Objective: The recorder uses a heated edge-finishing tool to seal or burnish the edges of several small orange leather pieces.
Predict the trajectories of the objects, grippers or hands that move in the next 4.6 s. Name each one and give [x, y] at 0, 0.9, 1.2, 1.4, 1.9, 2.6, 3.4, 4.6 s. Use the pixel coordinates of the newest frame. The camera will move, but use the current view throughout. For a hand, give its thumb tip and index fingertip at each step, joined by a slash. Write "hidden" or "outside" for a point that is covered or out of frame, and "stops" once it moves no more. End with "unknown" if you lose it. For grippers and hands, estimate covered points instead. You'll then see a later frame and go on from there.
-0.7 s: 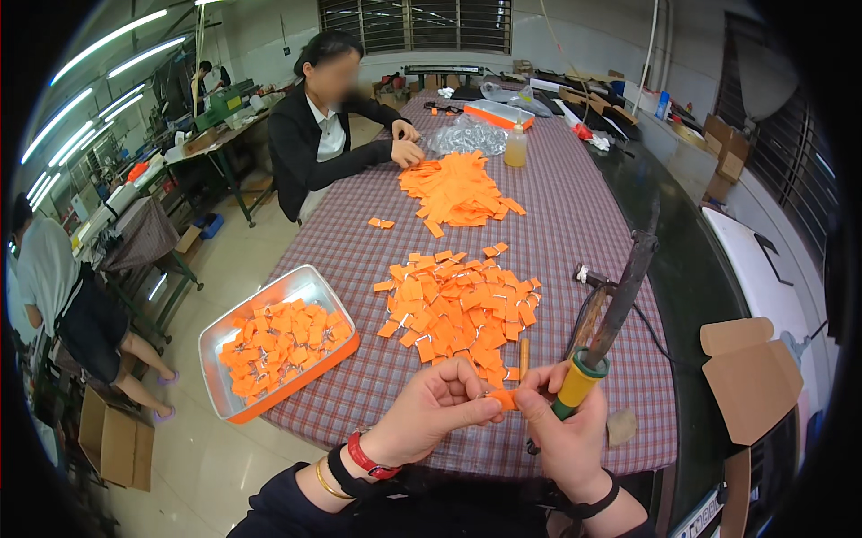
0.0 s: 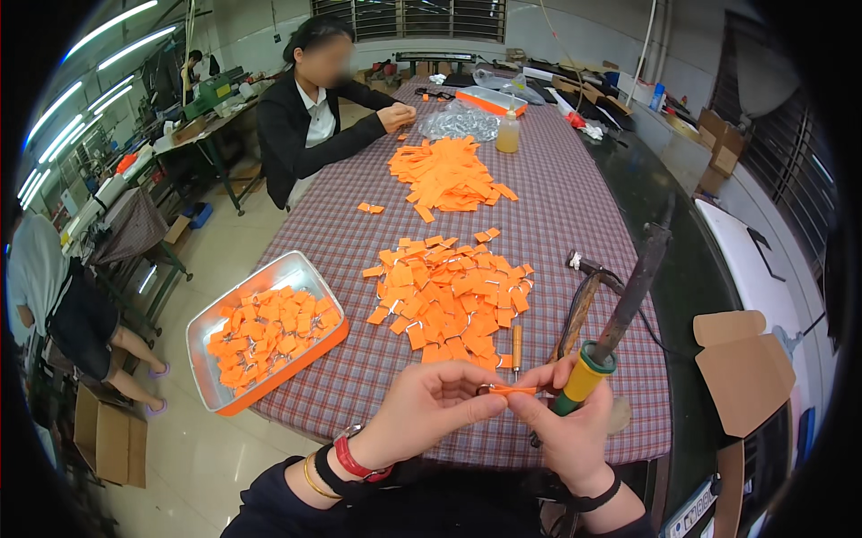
soldering iron with yellow-green handle: [613, 331] [519, 395] [514, 400] [514, 402] [627, 321] [625, 320] [615, 329] [509, 395]
small orange leather tab with metal ring: [509, 390] [454, 324] [465, 326] [465, 328] [527, 401] [517, 397] [515, 412] [408, 308]
left hand: [494, 407]/[501, 381] [429, 343]/[436, 321] [436, 353]/[440, 325] [437, 352]/[442, 326] [512, 406]/[520, 389] [502, 408]/[508, 391] [508, 427]/[514, 413] [388, 312]/[409, 307]
right hand: [516, 397]/[553, 383] [520, 441]/[528, 429] [514, 445]/[527, 435] [515, 444]/[528, 437] [562, 403]/[584, 386] [549, 406]/[578, 386] [529, 427]/[572, 395] [518, 444]/[528, 436]

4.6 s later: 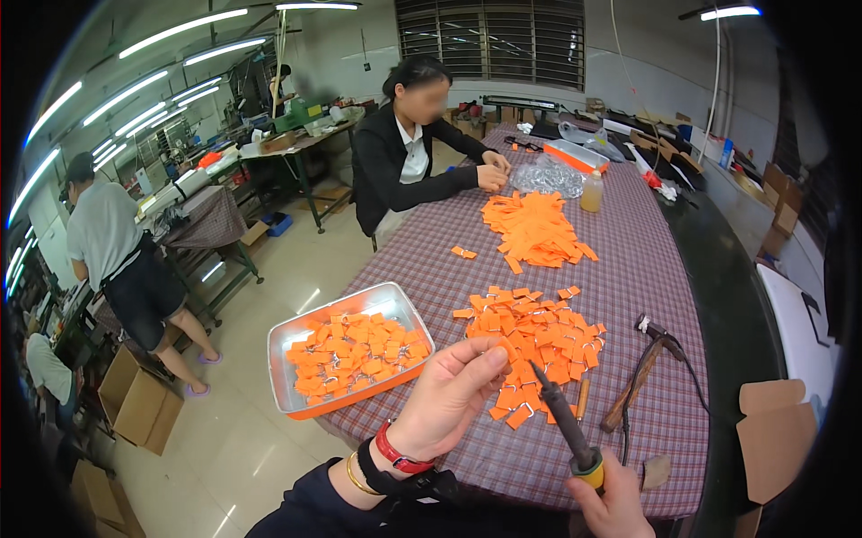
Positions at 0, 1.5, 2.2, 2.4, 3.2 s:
soldering iron with yellow-green handle: [574, 437] [676, 395] [617, 437] [598, 448] [598, 453]
small orange leather tab with metal ring: [509, 351] [576, 431] [511, 394] [503, 399] [501, 414]
left hand: [493, 353]/[509, 351] [582, 444]/[581, 429] [508, 400]/[512, 387] [500, 404]/[509, 387] [497, 416]/[513, 400]
right hand: [573, 481]/[582, 475] [591, 439]/[620, 440] [619, 473]/[635, 466] [617, 479]/[636, 470] [626, 479]/[646, 468]

